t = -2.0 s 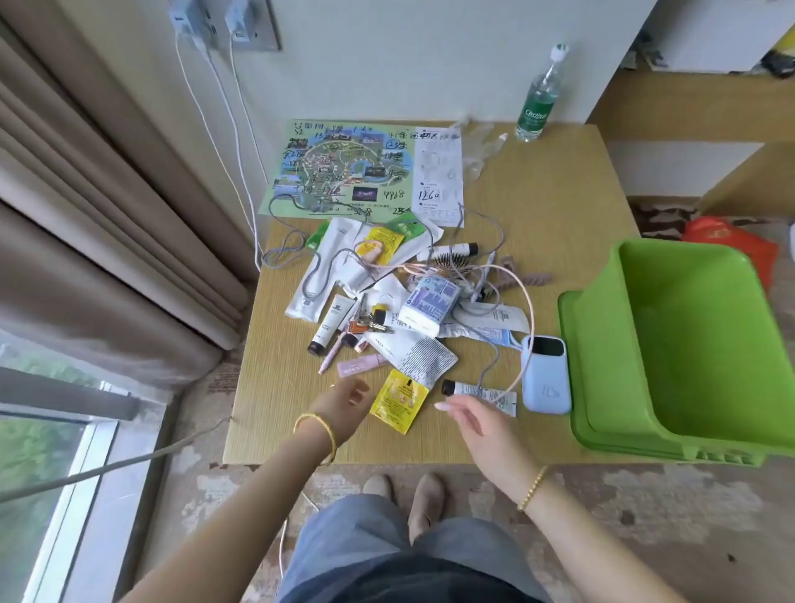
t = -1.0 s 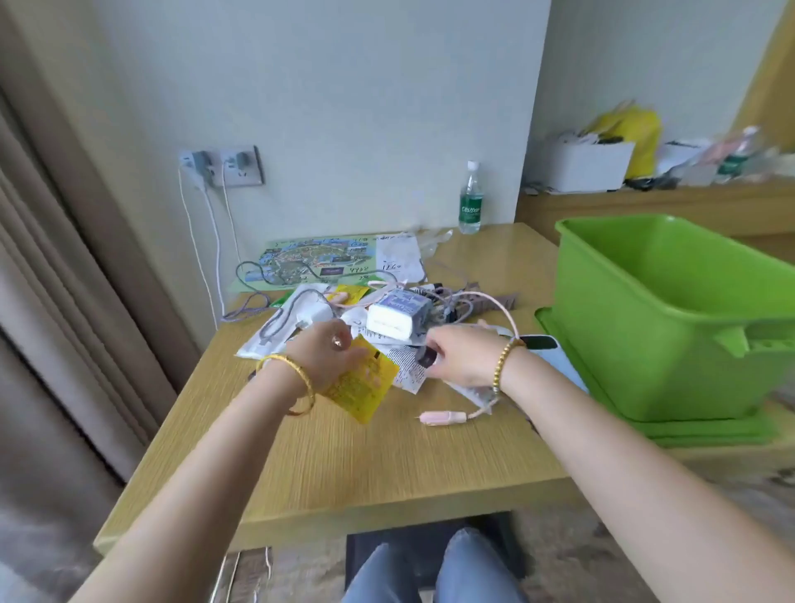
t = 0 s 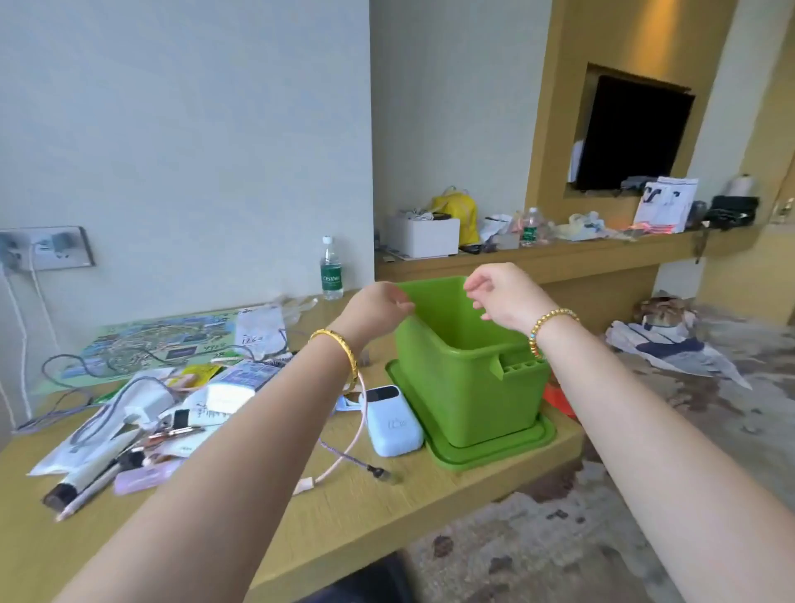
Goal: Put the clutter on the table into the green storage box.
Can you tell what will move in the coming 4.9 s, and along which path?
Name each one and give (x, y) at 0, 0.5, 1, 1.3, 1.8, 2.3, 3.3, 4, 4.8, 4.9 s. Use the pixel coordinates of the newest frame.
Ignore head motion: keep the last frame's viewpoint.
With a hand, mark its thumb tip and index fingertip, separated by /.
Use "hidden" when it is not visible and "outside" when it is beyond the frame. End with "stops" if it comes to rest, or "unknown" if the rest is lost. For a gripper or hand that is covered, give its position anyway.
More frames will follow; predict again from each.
white printed pouch: (189, 440) (189, 440) (258, 455) (213, 434) (136, 406) (179, 374) hidden hidden hidden hidden
blue and white tissue pack: (241, 385) (241, 385) (240, 393) (240, 393) (240, 387) (280, 316) (486, 333) hidden hidden hidden
pink rectangular cosmetic tube: (147, 476) (147, 476) (147, 476) (147, 476) (147, 476) (147, 476) (147, 476) (147, 476) (106, 494) (98, 486)
keys with orange tag: (159, 435) (159, 435) (159, 435) (159, 435) (159, 435) (159, 435) (159, 435) (159, 435) (163, 464) (165, 458)
left hand: (411, 301)/(406, 304) (235, 428)/(246, 416) (227, 452)/(255, 416) (220, 441)/(237, 406) (117, 377)/(144, 377) (128, 366)/(144, 371) (432, 281)/(401, 270) (157, 550)/(158, 496) (114, 477)/(98, 523) (110, 455)/(98, 509)
right hand: (478, 289)/(462, 292) (270, 410)/(261, 410) (252, 408)/(256, 364) (238, 416)/(239, 372) (253, 396)/(244, 364) (284, 317)/(296, 316) (492, 294)/(511, 278) (229, 415)/(223, 393) (201, 456)/(182, 457) (207, 448)/(192, 457)

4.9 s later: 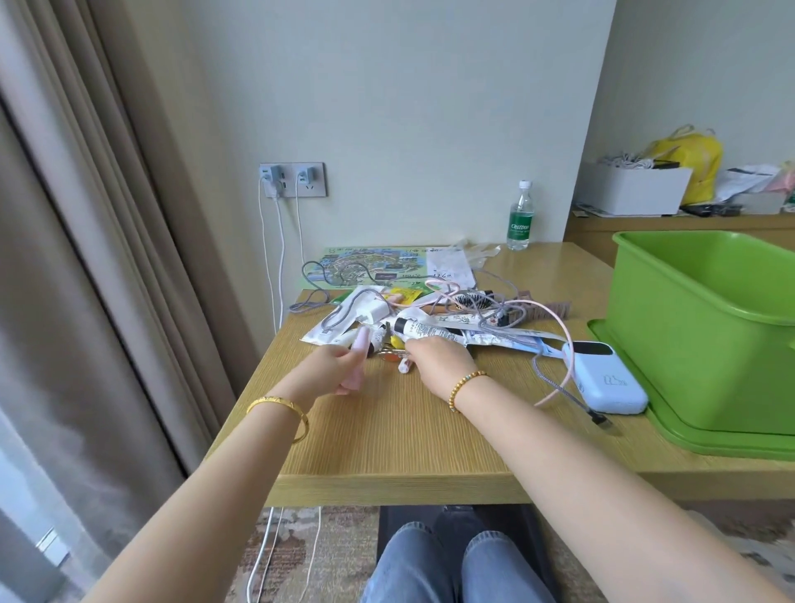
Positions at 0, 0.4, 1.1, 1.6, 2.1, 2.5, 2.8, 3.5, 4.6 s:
pink rectangular cosmetic tube: (356, 358) (359, 315) (718, 183) hidden hidden hidden hidden hidden hidden
keys with orange tag: (391, 353) (401, 325) (765, 205) hidden hidden hidden hidden hidden hidden
white tube with black cap and printed text: (422, 329) (422, 329) (422, 329) (422, 329) (422, 329) (422, 329) (420, 330) (436, 321) outside
small white cosmetic stick: (405, 366) (405, 366) (405, 366) (405, 366) (409, 359) (412, 354) (415, 350) (379, 314) (783, 244)
left hand: (370, 337)/(360, 374) (361, 303)/(367, 319) (706, 186)/(669, 196) (752, 235)/(724, 223) (500, 304)/(505, 294) (408, 343)/(409, 328) (412, 363)/(420, 344) (364, 302)/(365, 311) (731, 241)/(730, 229)
right hand: (427, 353)/(414, 357) (439, 303)/(429, 309) outside outside (541, 274)/(527, 275) (451, 336)/(443, 328) (441, 347)/(439, 325) (445, 323)/(443, 325) outside

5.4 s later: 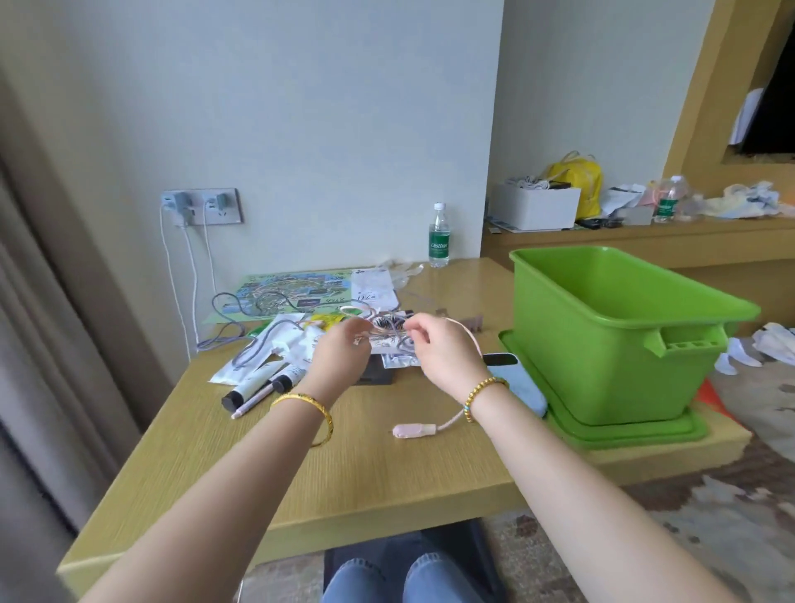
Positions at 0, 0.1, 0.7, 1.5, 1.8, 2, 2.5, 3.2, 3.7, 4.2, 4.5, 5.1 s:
slim pink pen: (253, 400) (253, 400) (251, 385) (247, 365) (293, 343) (407, 268) (579, 240) hidden hidden hidden hidden hidden
flat black case: (376, 370) (376, 370) (352, 376) (324, 397) (351, 344) (460, 246) (645, 293) hidden hidden hidden hidden hidden
white tube with black cap: (288, 377) (288, 377) (288, 377) (288, 377) (288, 377) (288, 377) (288, 377) (288, 377) (291, 381) (289, 371) (256, 359) (562, 233)
small white square sachet: (307, 347) (307, 347) (307, 347) (307, 347) (307, 347) (307, 347) (307, 347) (307, 347) (315, 354) (315, 344) (350, 316) (632, 206)
left hand: (360, 335)/(370, 324) (340, 351)/(349, 337) (289, 393)/(292, 370) (238, 381)/(250, 387) (296, 373)/(307, 358) (401, 297)/(401, 281) (593, 249)/(586, 252) (382, 327)/(392, 314) (299, 383)/(288, 372) (273, 374)/(274, 374) (238, 360)/(254, 368) (524, 230)/(525, 230)
right hand: (414, 328)/(402, 326) (395, 344)/(384, 341) (359, 404)/(344, 385) (311, 404)/(347, 372) (369, 332)/(343, 344) (483, 238)/(453, 245) (632, 268)/(661, 263) (436, 315)/(424, 305) (320, 395)/(319, 380) (327, 373)/(324, 354) (353, 363)/(349, 329) (642, 227)/(625, 228)

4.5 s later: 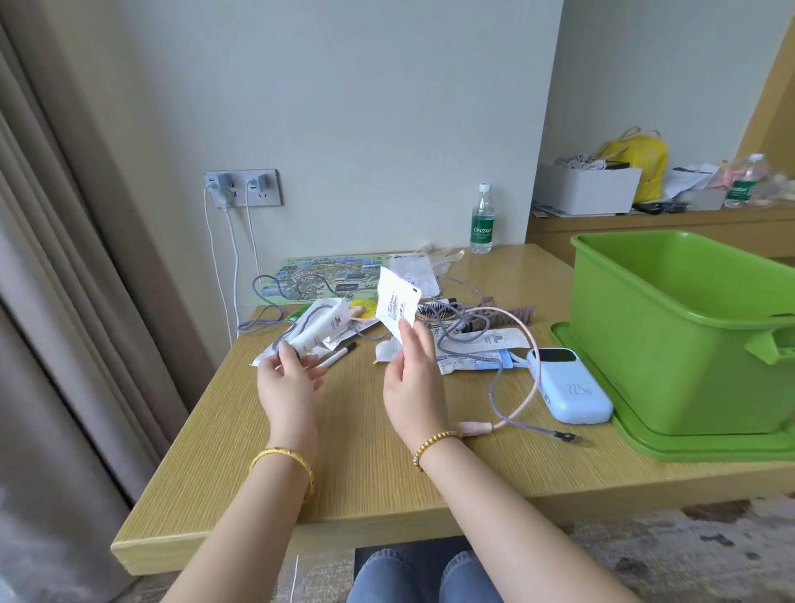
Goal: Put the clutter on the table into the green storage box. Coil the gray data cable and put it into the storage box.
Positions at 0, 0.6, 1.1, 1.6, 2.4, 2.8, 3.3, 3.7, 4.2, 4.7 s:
white tube with black cap: (302, 344) (648, 213) hidden hidden hidden hidden hidden hidden hidden hidden
small white square sachet: (397, 302) (745, 180) hidden hidden hidden hidden hidden hidden hidden hidden
gray braided data cable: (462, 329) (462, 329) (462, 329) (476, 360) (400, 340) (425, 326) (431, 307) (413, 316) (414, 340) (403, 347)
pink charging cable: (530, 338) (530, 338) (530, 338) (530, 338) (530, 338) (530, 338) (530, 338) (530, 338) (504, 325) (484, 316)
left hand: (283, 344)/(298, 353) (605, 210)/(607, 210) (585, 268)/(585, 260) (483, 362)/(475, 391) (361, 368)/(357, 377) (405, 348)/(390, 337) (394, 351)/(394, 356) (396, 322)/(406, 322) (372, 311)/(377, 314) (363, 295)/(381, 300)
right hand: (400, 353)/(397, 317) (769, 206)/(740, 207) (687, 257)/(655, 247) (490, 409)/(492, 424) (461, 337)/(459, 315) (457, 334)/(470, 319) (476, 289)/(474, 293) (430, 280)/(426, 278) (455, 328)/(439, 315) (412, 323)/(417, 310)

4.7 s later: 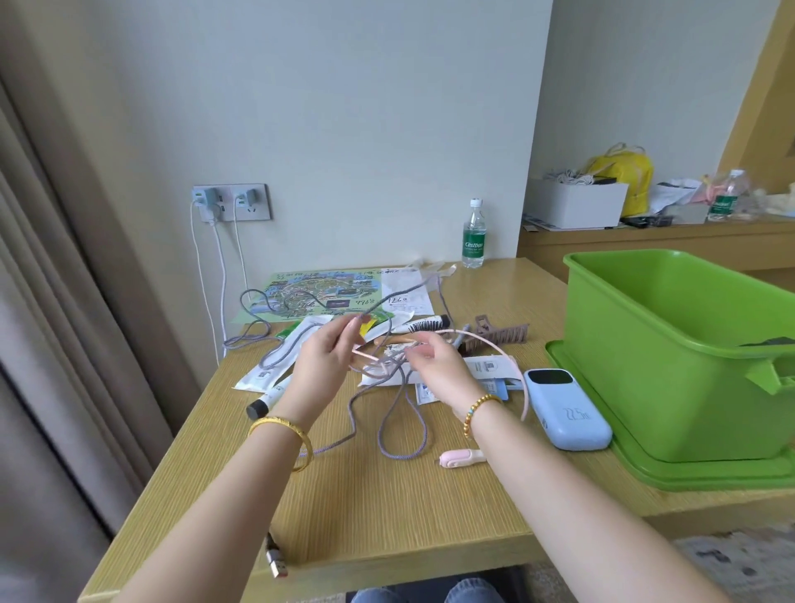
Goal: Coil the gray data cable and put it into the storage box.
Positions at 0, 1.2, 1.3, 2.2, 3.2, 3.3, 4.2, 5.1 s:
gray braided data cable: (395, 370) (397, 373) (390, 373) (384, 375) (375, 401) (373, 408) (371, 307) (391, 330)
left hand: (354, 318)/(373, 322) (344, 379)/(360, 371) (349, 382)/(363, 376) (351, 346)/(360, 348) (273, 397)/(269, 388) (286, 407)/(283, 379) (347, 281)/(374, 297) (378, 326)/(382, 357)
right hand: (405, 345)/(409, 331) (410, 355)/(424, 341) (393, 372)/(406, 359) (406, 380)/(392, 372) (424, 343)/(407, 329) (422, 348)/(406, 335) (411, 306)/(423, 272) (410, 325)/(406, 280)

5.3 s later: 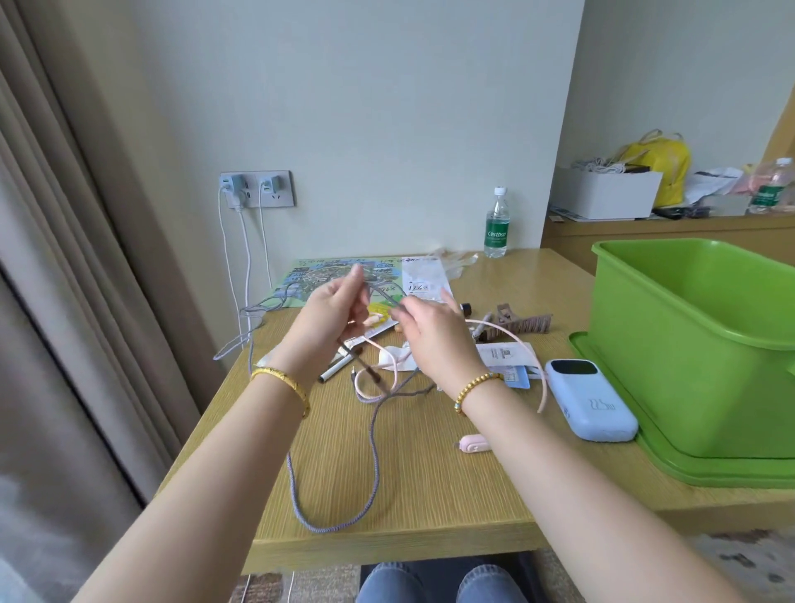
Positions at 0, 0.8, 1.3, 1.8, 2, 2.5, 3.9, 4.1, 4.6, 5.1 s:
gray braided data cable: (383, 308) (371, 336) (356, 339) (398, 295) (392, 295) (385, 282) (347, 320) (369, 326) (385, 295) (369, 283)
left hand: (361, 264)/(366, 300) (303, 279)/(339, 282) (305, 280)/(326, 288) (404, 298)/(420, 321) (395, 308)/(403, 325) (368, 283)/(381, 306) (326, 276)/(337, 264) (347, 272)/(357, 286) (384, 306)/(393, 321) (352, 270)/(357, 295)
right hand: (393, 307)/(402, 323) (383, 338)/(401, 358) (383, 345)/(381, 358) (426, 281)/(406, 286) (417, 288)/(396, 290) (416, 290)/(411, 300) (383, 309)/(409, 329) (407, 280)/(423, 302) (408, 291)/(403, 275) (394, 309)/(392, 310)

